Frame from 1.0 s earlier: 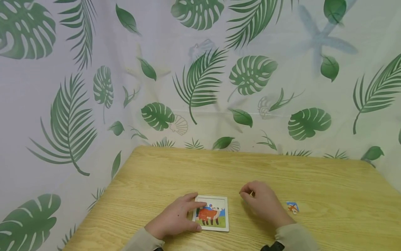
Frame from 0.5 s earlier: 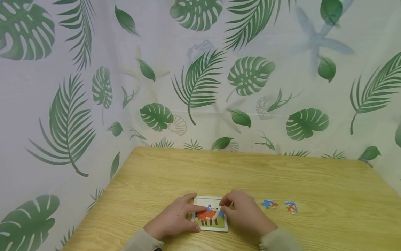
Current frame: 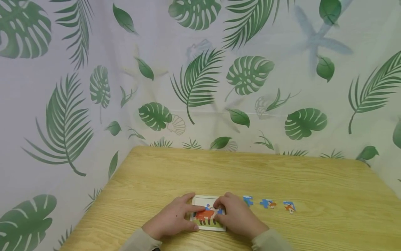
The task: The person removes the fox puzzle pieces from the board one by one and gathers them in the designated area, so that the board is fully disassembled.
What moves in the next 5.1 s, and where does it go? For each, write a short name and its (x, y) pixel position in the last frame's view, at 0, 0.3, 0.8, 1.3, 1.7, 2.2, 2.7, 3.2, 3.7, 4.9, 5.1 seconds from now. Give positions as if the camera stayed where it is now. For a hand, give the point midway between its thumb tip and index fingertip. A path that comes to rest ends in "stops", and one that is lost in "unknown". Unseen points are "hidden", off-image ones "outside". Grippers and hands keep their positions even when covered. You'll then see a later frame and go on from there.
white, orange and blue puzzle piece: (217, 212) (217, 212) (218, 211) (218, 208) (237, 206) (263, 212) (285, 219) (293, 222) stops
right hand: (219, 206) (218, 206) (219, 204) (225, 196) (241, 194) (264, 200) (284, 207) (290, 209) (290, 210) (285, 200) (278, 199)

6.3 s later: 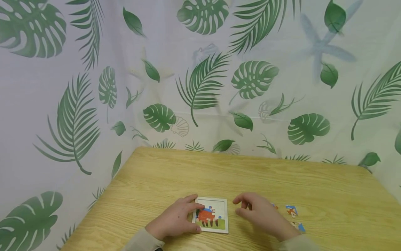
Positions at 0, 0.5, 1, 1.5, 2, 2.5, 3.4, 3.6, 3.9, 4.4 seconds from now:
red and blue puzzle piece: (211, 214) (211, 214) (211, 214) (209, 213) (210, 213) (209, 213) (211, 213) (212, 211) (215, 208) (231, 214)
right hand: (237, 200) (223, 200) (217, 202) (215, 205) (215, 207) (215, 205) (219, 199) (220, 197) (223, 195) (237, 198)

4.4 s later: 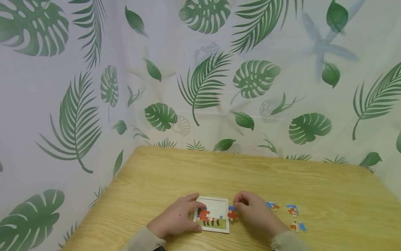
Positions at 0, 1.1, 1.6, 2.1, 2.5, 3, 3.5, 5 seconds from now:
red and blue puzzle piece: (232, 213) (275, 222) stops
right hand: (238, 197) (274, 206) (274, 209) (274, 208) (273, 208) (272, 204) (267, 202) (241, 201)

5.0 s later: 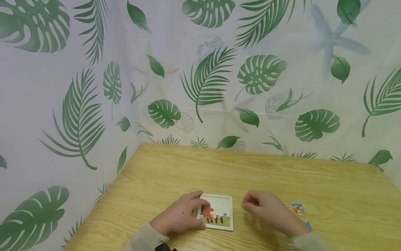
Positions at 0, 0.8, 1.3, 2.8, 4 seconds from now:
red and dark green puzzle piece: (207, 211) (207, 211) (207, 211) (208, 207) (245, 209)
right hand: (245, 199) (226, 201) (215, 202) (218, 199) (251, 199)

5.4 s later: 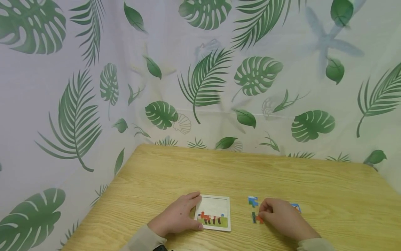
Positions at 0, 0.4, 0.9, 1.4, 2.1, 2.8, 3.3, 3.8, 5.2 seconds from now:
light green corner puzzle piece: (222, 222) (222, 222) (222, 222) (222, 222) (222, 222) (224, 220) (224, 219) (225, 218) (305, 237)
right hand: (261, 208) (261, 208) (260, 206) (258, 204) (227, 211) (225, 212) (225, 211) (231, 205) (300, 218)

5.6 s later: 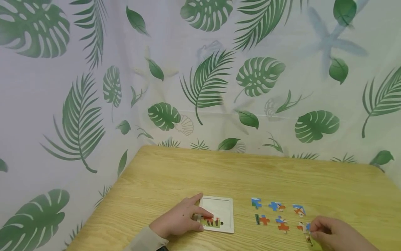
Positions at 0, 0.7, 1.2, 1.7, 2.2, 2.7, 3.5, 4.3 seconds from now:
right hand: (307, 223) (307, 229) (307, 229) (307, 228) (306, 225) (305, 220) (279, 215) (244, 207)

